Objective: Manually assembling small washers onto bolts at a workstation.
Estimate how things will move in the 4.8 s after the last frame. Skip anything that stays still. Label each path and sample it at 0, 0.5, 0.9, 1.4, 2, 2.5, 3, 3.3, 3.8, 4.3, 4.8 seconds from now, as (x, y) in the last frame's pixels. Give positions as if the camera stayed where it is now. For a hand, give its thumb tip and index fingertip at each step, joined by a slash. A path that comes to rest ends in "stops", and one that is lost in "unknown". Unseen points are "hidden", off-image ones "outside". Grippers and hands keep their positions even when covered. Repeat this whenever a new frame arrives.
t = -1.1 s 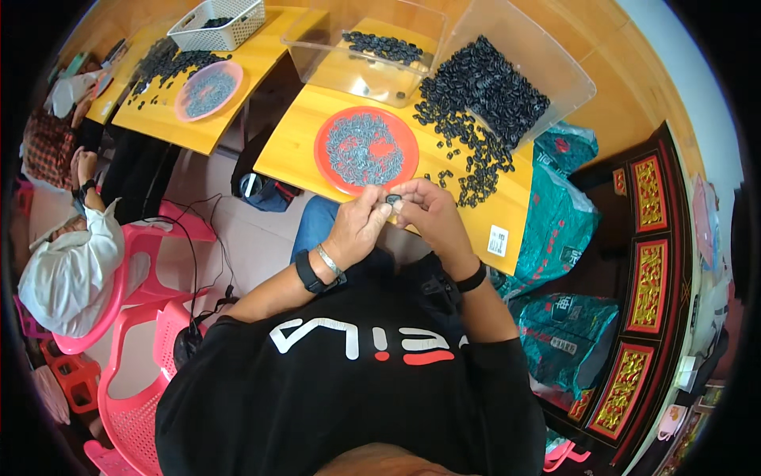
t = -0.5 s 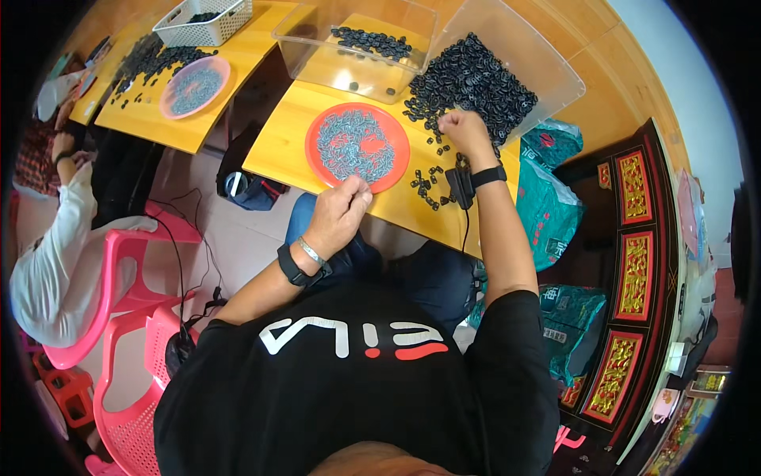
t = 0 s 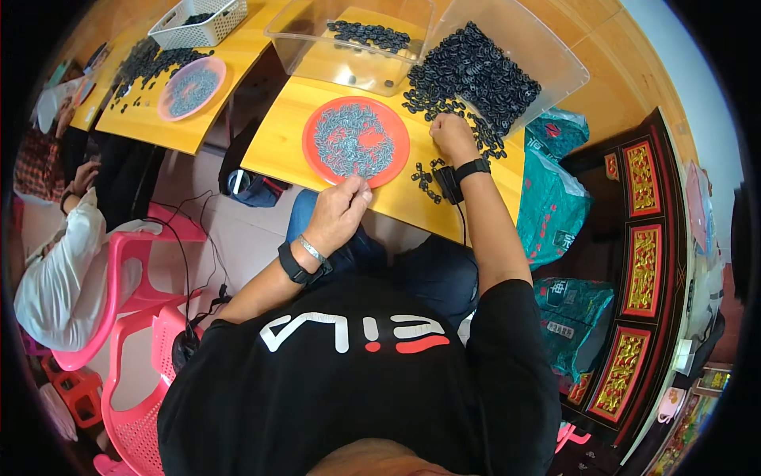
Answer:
small black plastic clip: hidden hidden (405, 145) (364, 185) hidden hidden hidden hidden hidden (350, 186) (351, 190)
small silver metal bolt: hidden hidden hidden hidden hidden hidden hidden hidden (376, 134) (355, 181) (355, 188)
left hand: (367, 195)/(362, 196) (368, 195)/(363, 196) (363, 192)/(361, 196) (362, 188)/(363, 195) (345, 189)/(345, 198) (340, 182)/(340, 193) (341, 182)/(341, 191) (342, 183)/(341, 191) (341, 178)/(342, 185) (348, 194)/(346, 196) (351, 194)/(350, 196)
right hand: (435, 129)/(436, 128) (437, 133)/(440, 133) (409, 151)/(405, 147) (369, 187)/(366, 185) (380, 130)/(377, 127) (375, 128)/(375, 127) (366, 136)/(372, 135) (366, 140)/(368, 136) (378, 136)/(374, 135) (365, 178)/(359, 180) (359, 185)/(358, 190)

